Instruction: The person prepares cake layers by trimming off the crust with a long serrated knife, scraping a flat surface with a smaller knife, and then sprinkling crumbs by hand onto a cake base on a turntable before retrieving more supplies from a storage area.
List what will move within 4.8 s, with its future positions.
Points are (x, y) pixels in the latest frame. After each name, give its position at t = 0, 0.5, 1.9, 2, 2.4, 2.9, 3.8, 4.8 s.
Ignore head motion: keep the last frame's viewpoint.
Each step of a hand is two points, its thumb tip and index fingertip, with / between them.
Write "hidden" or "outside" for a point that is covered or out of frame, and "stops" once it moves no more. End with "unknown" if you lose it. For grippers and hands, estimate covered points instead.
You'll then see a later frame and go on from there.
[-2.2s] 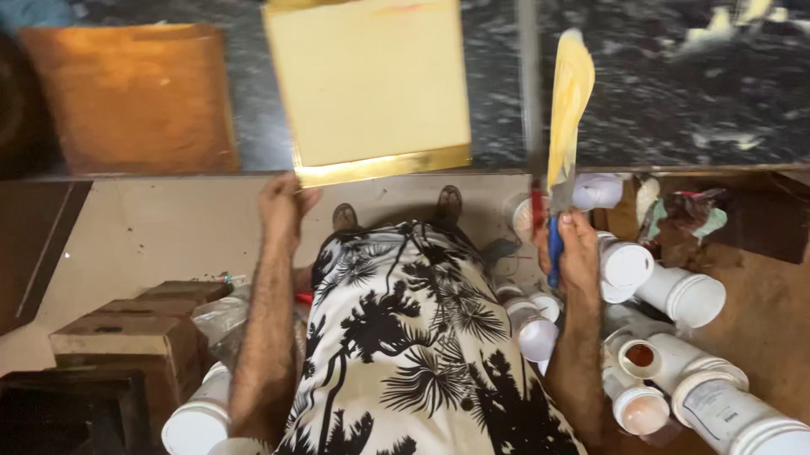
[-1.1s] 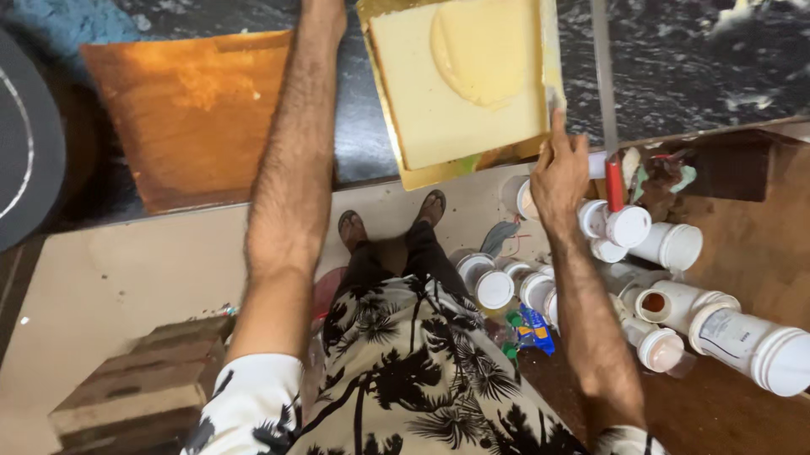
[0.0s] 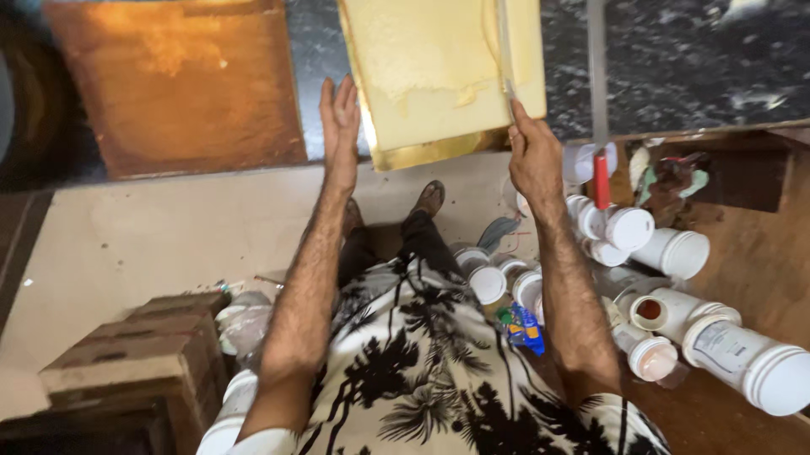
blue-handled palette knife: (509, 86) (454, 158) (497, 125) (493, 121) (430, 205) (558, 79) (519, 125) (405, 200)
left hand: (345, 112)/(324, 82) (304, 119)/(313, 85) (311, 117)/(309, 84) (302, 111)/(303, 82) (286, 120)/(298, 85) (304, 116)/(308, 84) (355, 155)/(326, 133) (308, 132)/(298, 85)
right hand: (513, 129)/(515, 99) (478, 209)/(476, 184) (517, 169)/(497, 141) (506, 157)/(501, 128) (463, 243)/(451, 221) (551, 119)/(559, 90) (523, 179)/(529, 148) (442, 247)/(437, 218)

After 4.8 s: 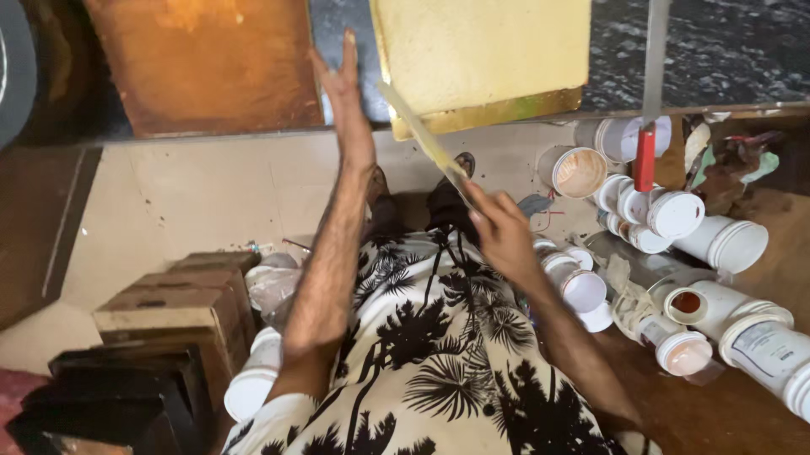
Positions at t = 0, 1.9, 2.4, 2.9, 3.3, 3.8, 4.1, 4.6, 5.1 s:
blue-handled palette knife: (443, 161) (708, 132) (586, 128) (648, 105) (640, 132) (735, 134) (799, 175) (561, 103) (423, 156)
left hand: (351, 82)/(343, 35) (551, 205)/(534, 125) (549, 219)/(539, 145) (578, 247)/(586, 186) (569, 252)/(566, 194) (587, 246)/(575, 184) (529, 180)/(515, 127) (366, 156)/(338, 109) (339, 123)/(307, 78)
right hand: (478, 212)/(475, 181) (681, 171)/(671, 175) (600, 178)/(616, 154) (616, 174)/(640, 132) (644, 185)/(635, 185) (745, 184)/(770, 157) (774, 248)/(786, 228) (542, 165)/(562, 135) (451, 210)/(442, 178)

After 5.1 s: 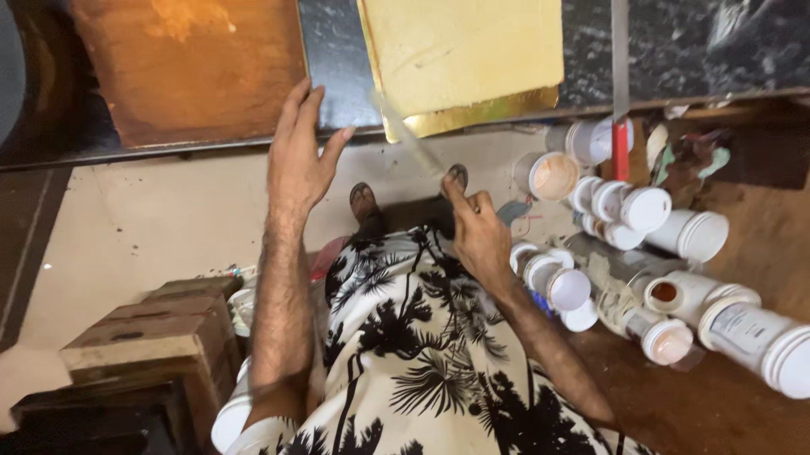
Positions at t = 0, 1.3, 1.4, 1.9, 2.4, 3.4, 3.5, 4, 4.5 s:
blue-handled palette knife: (428, 162) (446, 129) (428, 149) (507, 108) (547, 149) hidden hidden hidden hidden
left hand: (351, 132)/(318, 90) (371, 194)/(355, 155) (373, 195)/(359, 153) (369, 206)/(354, 167) (381, 220)/(329, 158) outside outside (81, 13)/(93, 12) outside
right hand: (458, 213)/(448, 182) (476, 178)/(468, 150) (466, 198)/(458, 169) (521, 169)/(518, 141) (537, 184)/(533, 159) outside outside outside outside

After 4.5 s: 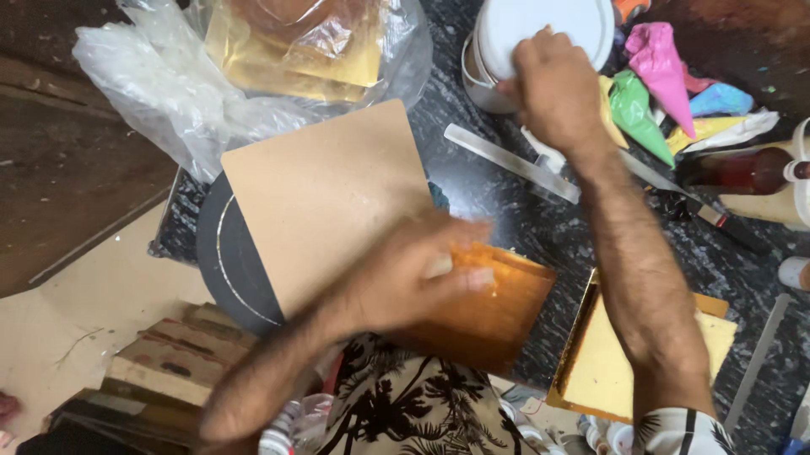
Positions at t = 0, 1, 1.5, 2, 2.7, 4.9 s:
round white plastic lid: (547, 23) (461, 170) stops
white tub of golden crumbs: (513, 66) (533, 56) (548, 79) hidden hidden hidden
left hand: (484, 281)/(488, 229) (496, 71)/(469, 30) (521, 96)/(482, 61) (617, 259)/(652, 266) (569, 343)/(561, 323) (624, 305)/(601, 299)
right hand: (501, 85)/(527, 60) (495, 85)/(518, 80) (531, 40)/(542, 47) (676, 295)/(669, 301) (672, 393)/(670, 381) (672, 351)/(676, 349)

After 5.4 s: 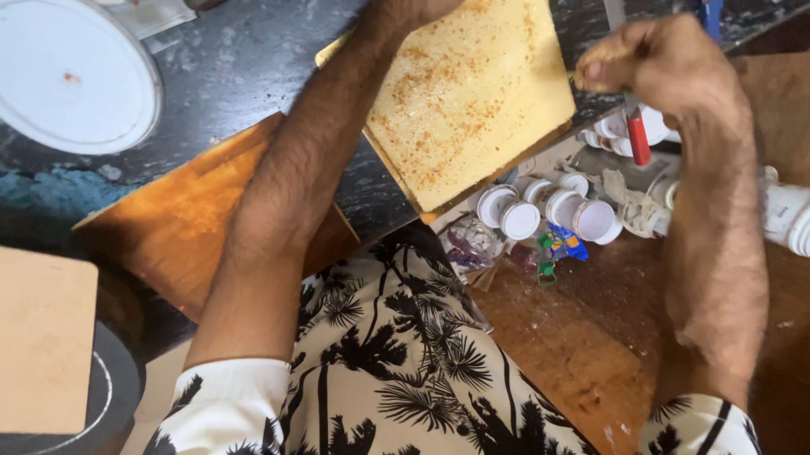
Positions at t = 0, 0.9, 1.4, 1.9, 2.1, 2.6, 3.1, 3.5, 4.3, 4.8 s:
right hand: (600, 61)/(592, 51) (577, 52)/(570, 43) outside (542, 61)/(537, 53) (550, 32)/(543, 18) (487, 85)/(497, 82) (413, 128)/(413, 129) (394, 112)/(387, 113) outside (551, 15)/(525, 4)

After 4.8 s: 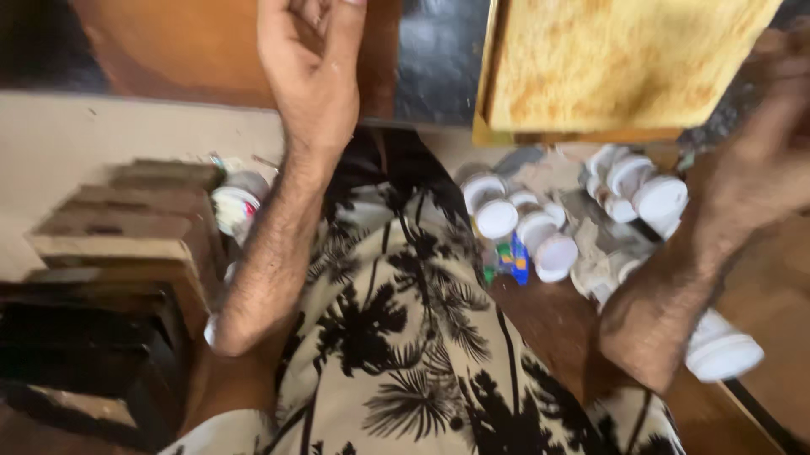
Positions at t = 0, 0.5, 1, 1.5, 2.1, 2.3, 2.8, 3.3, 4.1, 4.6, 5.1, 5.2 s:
white tub of golden crumbs: hidden outside outside (487, 58) (339, 56) (305, 83) (310, 90) (301, 85) (364, 137) (252, 81) (263, 185) (269, 179)
left hand: outside outside outside (448, 84)/(404, 89) (277, 93)/(257, 111) (238, 130)/(226, 144) (228, 142)/(222, 154) (226, 137)/(221, 147) (307, 142)/(291, 154) (203, 126)/(190, 125) (205, 195)/(196, 208) (215, 203)/(200, 217)
right hand: (748, 95)/(738, 70) (678, 136)/(720, 114) (427, 22)/outside (482, 66)/(476, 48) (692, 66)/(694, 51) (670, 61)/(676, 49) outside (578, 44)/(574, 41) (633, 75)/(629, 56) outside outside outside

